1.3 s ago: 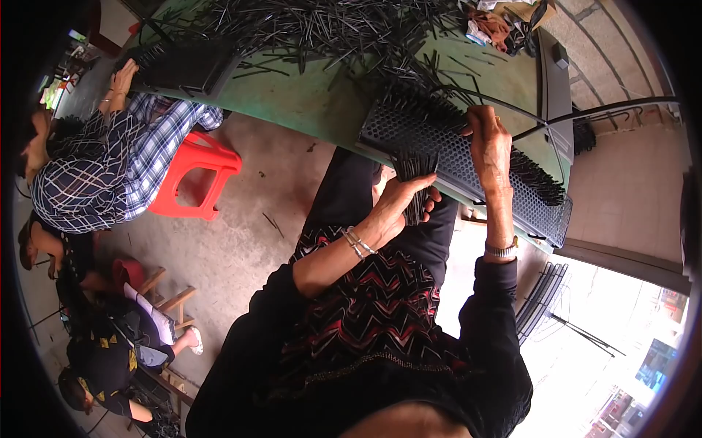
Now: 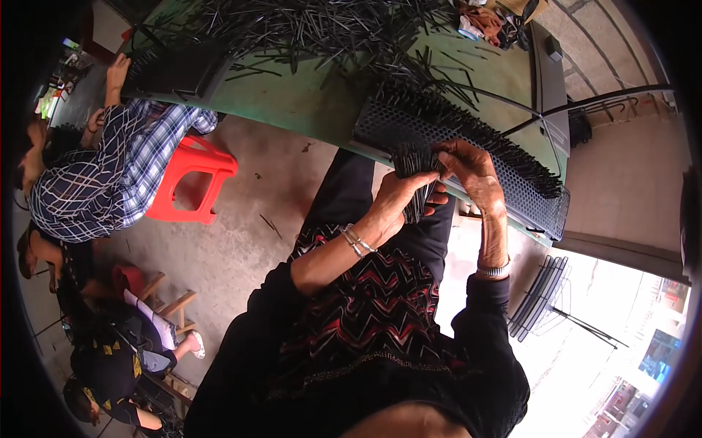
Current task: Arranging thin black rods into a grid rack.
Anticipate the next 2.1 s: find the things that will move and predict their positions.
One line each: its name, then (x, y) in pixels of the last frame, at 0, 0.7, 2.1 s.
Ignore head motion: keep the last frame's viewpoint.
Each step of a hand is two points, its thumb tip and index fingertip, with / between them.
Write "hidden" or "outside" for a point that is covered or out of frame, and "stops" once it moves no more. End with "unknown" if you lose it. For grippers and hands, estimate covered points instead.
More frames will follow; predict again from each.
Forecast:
right hand: (441, 155)/(436, 151) (485, 124)/(484, 118) (456, 151)/(455, 144)

